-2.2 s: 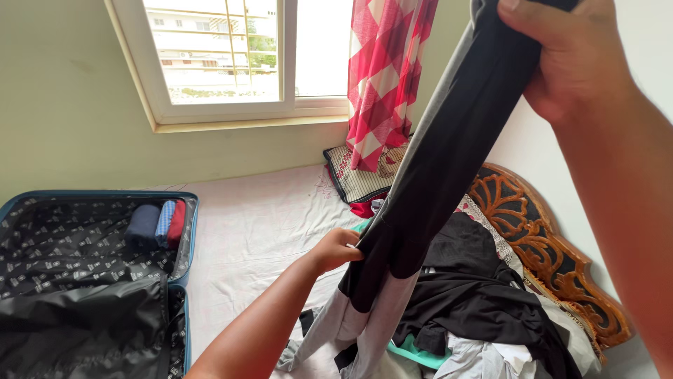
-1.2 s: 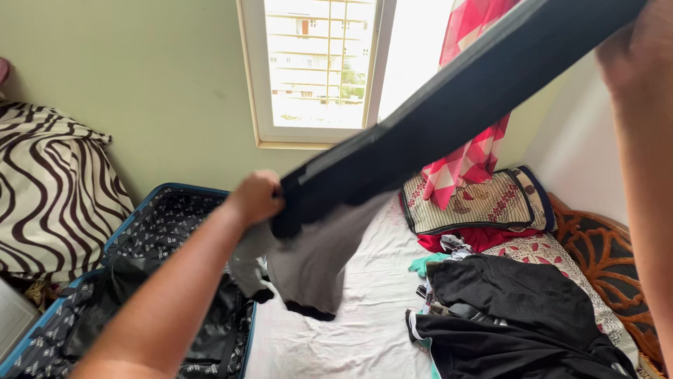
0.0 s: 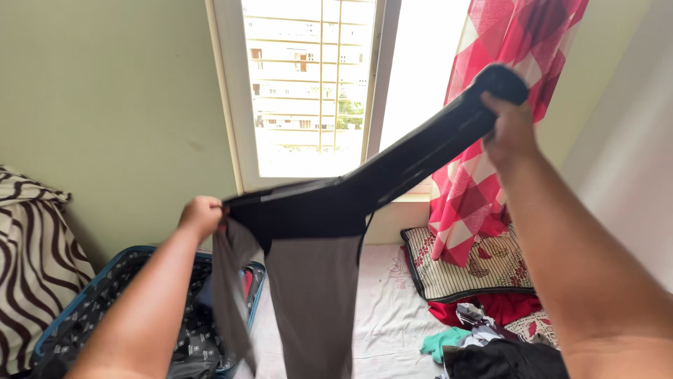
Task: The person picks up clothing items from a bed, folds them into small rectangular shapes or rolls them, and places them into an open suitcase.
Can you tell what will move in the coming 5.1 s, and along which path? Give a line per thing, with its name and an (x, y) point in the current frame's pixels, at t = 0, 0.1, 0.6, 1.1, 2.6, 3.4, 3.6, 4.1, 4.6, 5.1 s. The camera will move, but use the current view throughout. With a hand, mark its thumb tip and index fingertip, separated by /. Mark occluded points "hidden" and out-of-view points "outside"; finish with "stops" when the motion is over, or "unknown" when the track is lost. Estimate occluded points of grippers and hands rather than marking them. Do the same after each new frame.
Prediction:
grey and black hoodie: (316, 226) (314, 213) (305, 332) outside outside outside outside outside outside outside
left hand: (220, 211)/(227, 215) (218, 187)/(224, 189) (212, 360)/(210, 361) outside outside (220, 367)/(232, 377) (192, 364)/(228, 363) (186, 355)/(199, 352) (139, 332)/(141, 333) (266, 335)/(299, 347)
right hand: (485, 93)/(494, 73) (504, 76)/(518, 52) outside/(544, 375) outside outside outside/(224, 374) outside/(225, 367) outside outside outside/(305, 345)

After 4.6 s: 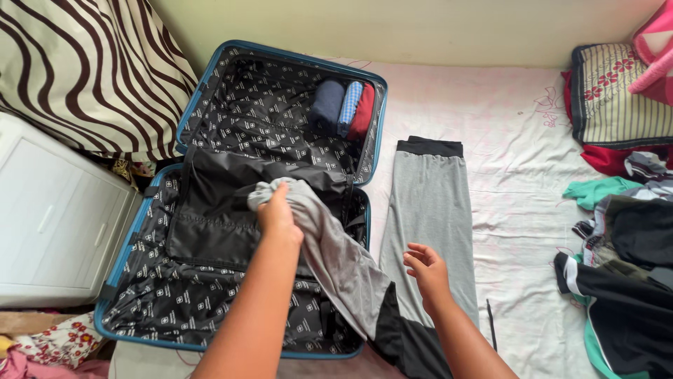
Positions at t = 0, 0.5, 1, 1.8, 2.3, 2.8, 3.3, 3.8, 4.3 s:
grey and black hoodie: (423, 290) (461, 316) (451, 274) (423, 265) (434, 268) (435, 226) (436, 222) (435, 224) (449, 280)
left hand: (280, 181)/(281, 182) (470, 216)/(498, 231) (414, 323)/(402, 292) (404, 356)/(422, 321) (418, 349)/(429, 320) (412, 263)/(407, 270) (413, 291)/(401, 263) (406, 290)/(420, 271) (430, 340)/(425, 339)
right hand: (407, 256)/(409, 245) (451, 272)/(479, 223) (503, 232)/(497, 223) (475, 333)/(483, 333) (489, 367)/(481, 362) (489, 217)/(482, 218) (461, 295)/(462, 274) (470, 302)/(467, 278) (502, 369)/(508, 368)

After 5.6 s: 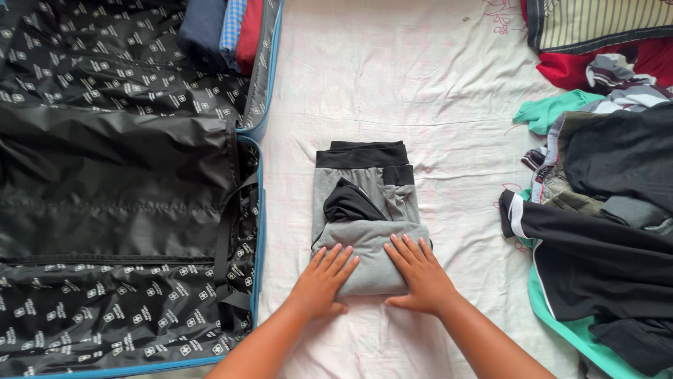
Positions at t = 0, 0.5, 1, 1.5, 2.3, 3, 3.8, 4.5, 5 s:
grey and black hoodie: (368, 226) (370, 249) (372, 251) (366, 237) (363, 233) (373, 229) (385, 263) (368, 265) (354, 263)
left hand: (345, 311)/(358, 257) (349, 287)/(353, 281) (337, 254)/(336, 245) (326, 217)/(306, 200) (335, 229)/(320, 204) (339, 253)/(341, 225) (384, 261)/(380, 234) (378, 271)/(380, 241) (350, 305)/(352, 300)
right hand: (387, 303)/(382, 243) (406, 294)/(396, 261) (400, 230)/(406, 228) (402, 211)/(413, 199) (394, 226)/(407, 200) (429, 247)/(414, 225) (430, 248)/(425, 248) (398, 261)/(397, 230) (351, 270)/(353, 240)

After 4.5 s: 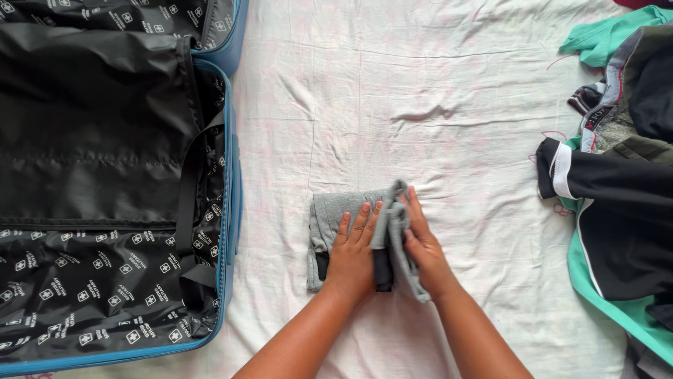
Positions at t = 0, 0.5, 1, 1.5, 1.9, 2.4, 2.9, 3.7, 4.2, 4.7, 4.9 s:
grey and black hoodie: (368, 238) (350, 237) (345, 238) (353, 241) (340, 239) (333, 230) (323, 228) (340, 239) (199, 26) outside outside
left hand: (381, 246)/(384, 209) (343, 289)/(347, 282) (371, 228)/(342, 189) (343, 223)/(336, 196) (323, 226)/(309, 210) (312, 222)/(311, 208) (342, 225)/(346, 192) (331, 217)/(325, 186) outside outside outside
right hand: (409, 234)/(408, 194) (346, 244)/(349, 206) (296, 243)/(322, 211) (363, 298)/(368, 276) (331, 263)/(342, 221) (318, 253)/(328, 210) (315, 256)/(322, 214) (339, 243)/(341, 224) (195, 46)/(206, 14) outside outside

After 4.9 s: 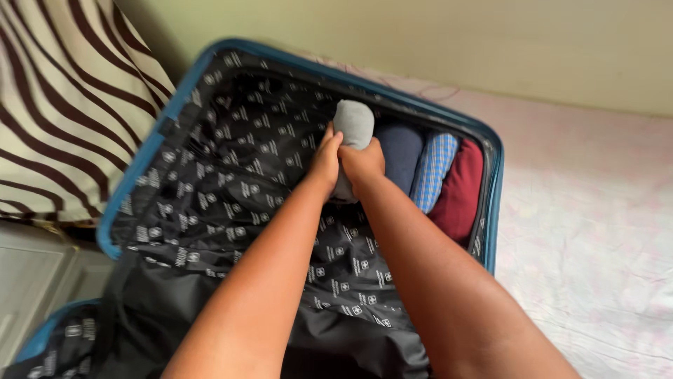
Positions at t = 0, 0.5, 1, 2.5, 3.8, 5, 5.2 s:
grey and black hoodie: (351, 142) (360, 152) (364, 152) (353, 155) stops
left hand: (338, 134)/(338, 118) (349, 135)/(358, 132) (360, 129)/(371, 129) outside unknown
right hand: (338, 147)/(359, 142) (381, 214)/(379, 179) (375, 209)/(386, 167) outside unknown

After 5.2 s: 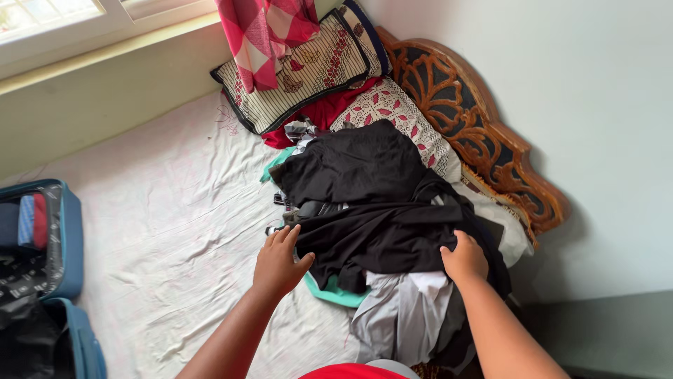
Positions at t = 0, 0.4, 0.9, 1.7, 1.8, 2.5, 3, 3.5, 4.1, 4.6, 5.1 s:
black long-sleeve shirt: (384, 238) (384, 233) (375, 229) (205, 300) (206, 281) (209, 209) (176, 195) (175, 205) (183, 221) (197, 236) (218, 246)
left hand: (312, 255)/(296, 224) (354, 240)/(341, 208) (310, 238)/(310, 227) (32, 323)/outside (49, 343)/outside (56, 301)/(78, 292) outside outside outside outside (0, 275)/(29, 253)
right hand: (444, 248)/(458, 232) (446, 207)/(453, 204) (307, 236)/(305, 229) outside outside (57, 64)/(93, 49) (174, 63)/(169, 67) (178, 64)/(180, 71) (187, 101)/(189, 105) (221, 116)/(217, 123) (153, 203)/(157, 200)

